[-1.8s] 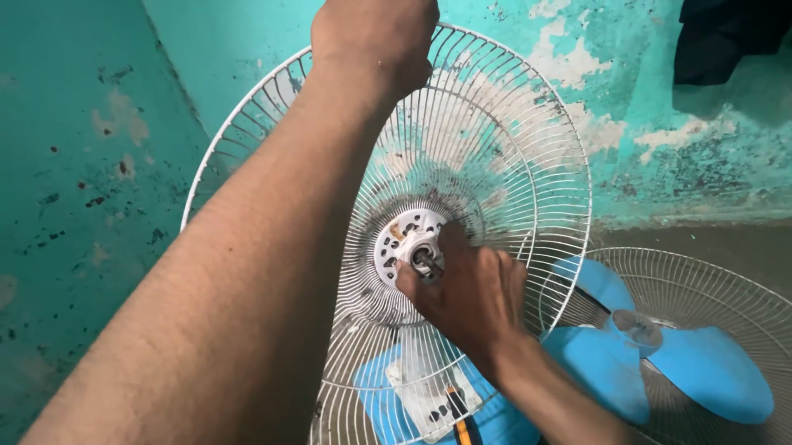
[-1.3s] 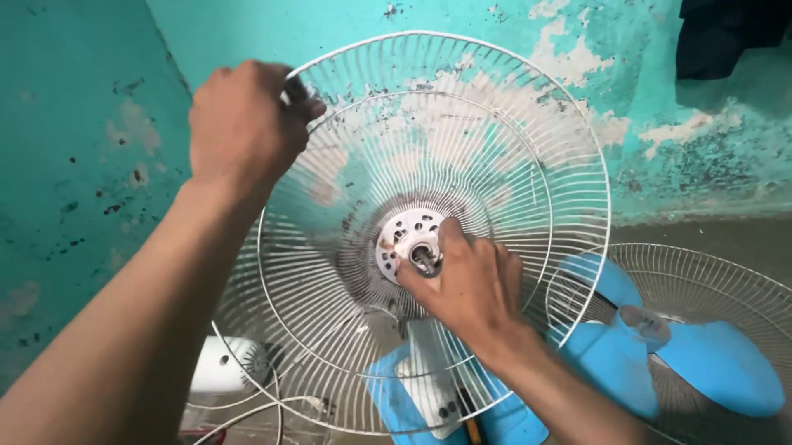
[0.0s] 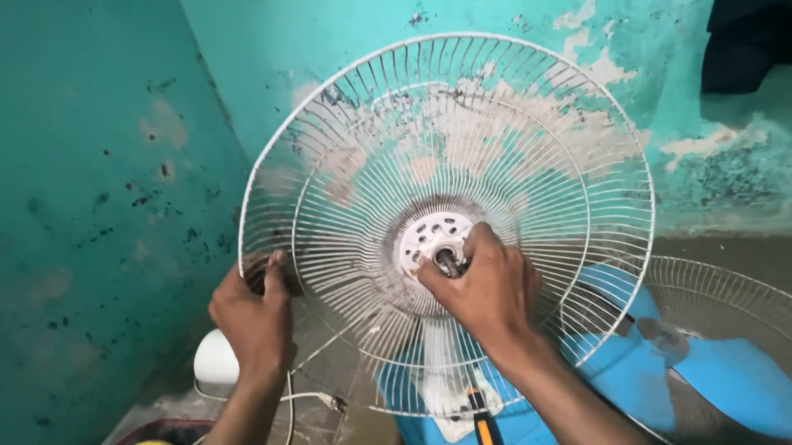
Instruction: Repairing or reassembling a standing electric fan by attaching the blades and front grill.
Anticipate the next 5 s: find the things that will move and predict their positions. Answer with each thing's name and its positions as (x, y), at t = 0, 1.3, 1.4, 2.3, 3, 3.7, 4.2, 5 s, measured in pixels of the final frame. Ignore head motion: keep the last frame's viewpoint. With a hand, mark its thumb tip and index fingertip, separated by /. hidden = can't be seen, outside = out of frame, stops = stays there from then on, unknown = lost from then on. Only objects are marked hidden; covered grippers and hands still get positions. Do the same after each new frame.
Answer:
left hand: (278, 259)/(277, 267) (428, 268)/(450, 220) (428, 265)/(448, 217) (441, 270)/(465, 187) (452, 285)/(458, 188) (456, 286)/(464, 193) (430, 76)/outside (363, 111)/(367, 106)
right hand: (425, 271)/(466, 260) (441, 272)/(473, 238) (443, 272)/(475, 239) (455, 280)/(484, 224) (453, 259)/(459, 259) (445, 241)/(463, 253) (444, 245)/(486, 225) (438, 246)/(460, 282)

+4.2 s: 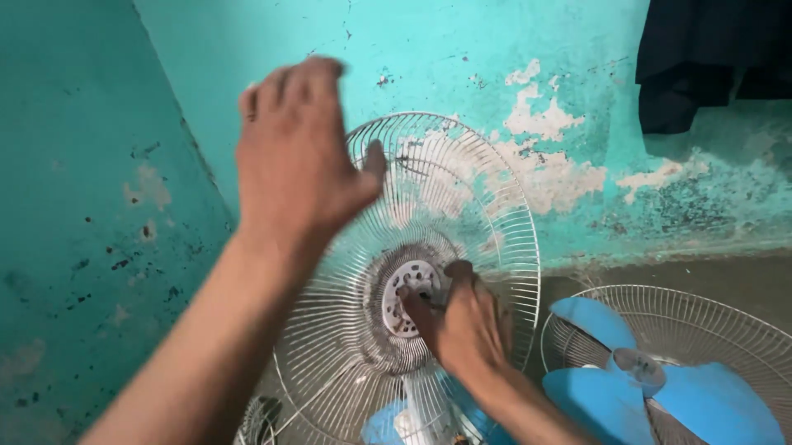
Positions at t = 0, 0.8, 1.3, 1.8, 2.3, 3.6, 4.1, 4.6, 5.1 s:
left hand: (374, 153)/(342, 82) (322, 180)/(327, 173) (323, 174)/(325, 165) (327, 178)/(332, 185) (327, 178)/(323, 172) (310, 190)/(313, 182) (322, 189)/(312, 178) (323, 189)/(323, 181) (336, 179)/(330, 167)
right hand: (409, 295)/(448, 272) (405, 296)/(430, 329) (435, 332)/(445, 308) (403, 292)/(427, 319) (438, 338)/(429, 283) (409, 320)/(440, 286) (426, 327)/(444, 299) (397, 330)/(436, 304) (398, 307)/(422, 326)

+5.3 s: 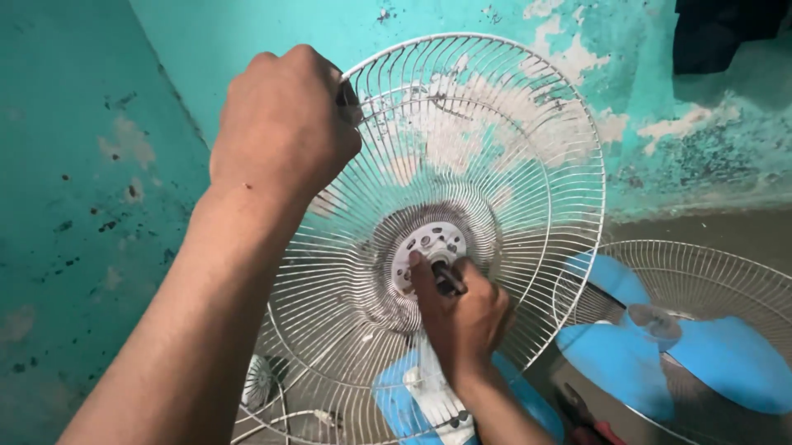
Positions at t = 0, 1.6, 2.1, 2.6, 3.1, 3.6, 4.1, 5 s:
white wire rear fan grill on the motor head: (423, 247) hidden hidden (417, 231) (416, 237) (418, 233) (416, 243) (418, 233)
white plastic grill lock nut: (438, 267) (450, 266) (431, 257) (436, 237) (432, 234) (437, 240) stops
right hand: (417, 258)/(438, 284) (419, 270)/(464, 268) (405, 276)/(437, 246) (419, 248)/(447, 228) (434, 250)/(438, 209) (436, 253)/(465, 226) (430, 261)/(444, 249) (436, 239)/(436, 277)

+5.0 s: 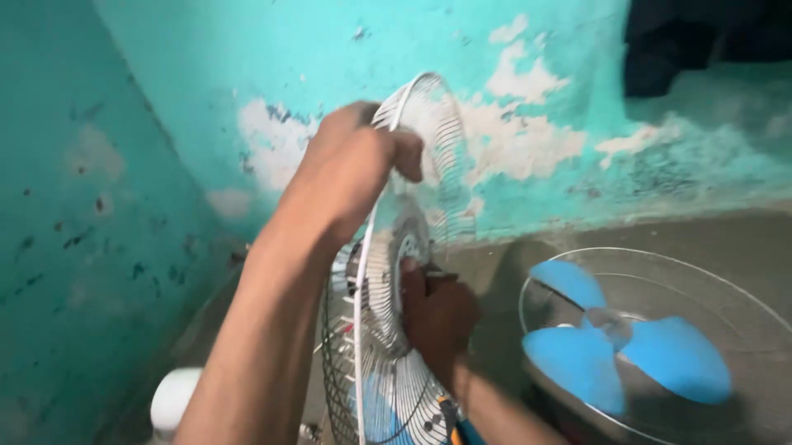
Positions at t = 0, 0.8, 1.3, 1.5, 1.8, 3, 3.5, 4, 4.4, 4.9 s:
white wire rear fan grill on the motor head: (394, 260) (407, 261) (394, 259) (404, 262) (405, 262) (407, 276) (395, 272) (417, 282) (409, 265) (392, 255)
white plastic grill lock nut: (413, 262) (414, 281) stops
blue three-blade fan propeller: (606, 330) (606, 330) (606, 330) (606, 330) (623, 320) (700, 295) (648, 317) (531, 367) (492, 317) (473, 293)
left hand: (410, 161)/(400, 146) (298, 161)/(340, 127) (412, 82)/(380, 84) (443, 79)/(408, 73) (445, 79)/(396, 95) (464, 90)/(402, 105) (465, 73)/(398, 101) (553, 134)/(528, 115) (544, 88)/(499, 93) (479, 149)/(467, 68)
right hand: (410, 259)/(411, 295) (536, 422)/(553, 428) (564, 391)/(589, 373) (561, 394)/(593, 367) (572, 385)/(622, 363) (647, 367)/(639, 351) unknown

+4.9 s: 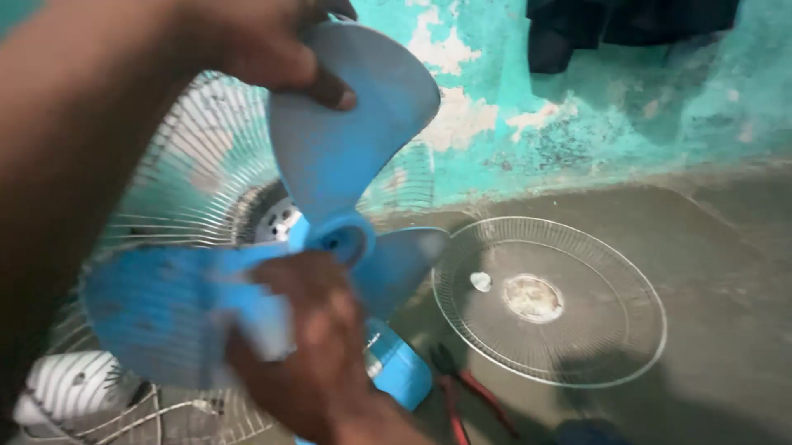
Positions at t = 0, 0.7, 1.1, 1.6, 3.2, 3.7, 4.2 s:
white wire rear fan grill on the motor head: (266, 213) (270, 220) (247, 248) (269, 232) hidden hidden (382, 157)
blue three-blade fan propeller: (338, 242) (325, 254) (305, 298) (328, 280) (363, 255) (367, 234) hidden
left hand: (345, 102)/(334, 20) (336, 89)/(319, 13) (333, 20)/(294, 30) (325, 7)/(317, 15) unknown
right hand: (226, 322)/(251, 285) (289, 287)/(353, 211) (280, 329)/(330, 246) (293, 307)/(358, 236) (364, 284)/(377, 207) (359, 272)/(376, 205) (356, 283)/(362, 208)

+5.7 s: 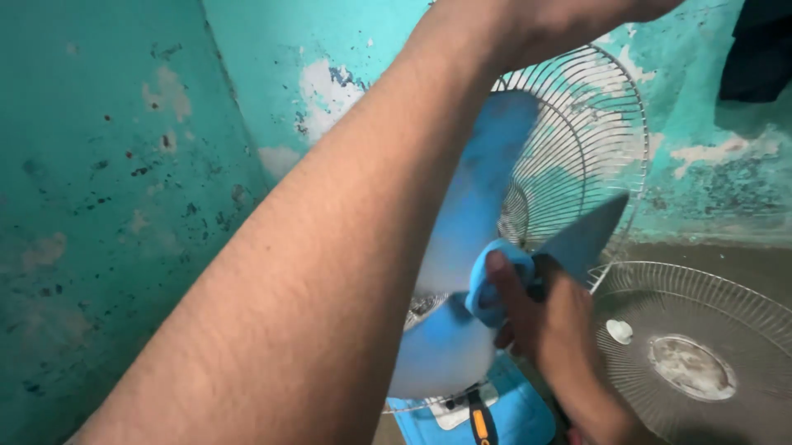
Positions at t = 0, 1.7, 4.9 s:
blue three-blade fan propeller: (497, 282) (600, 355) (600, 355)
right hand: (492, 255)/(506, 284) outside (513, 394)/(563, 319)

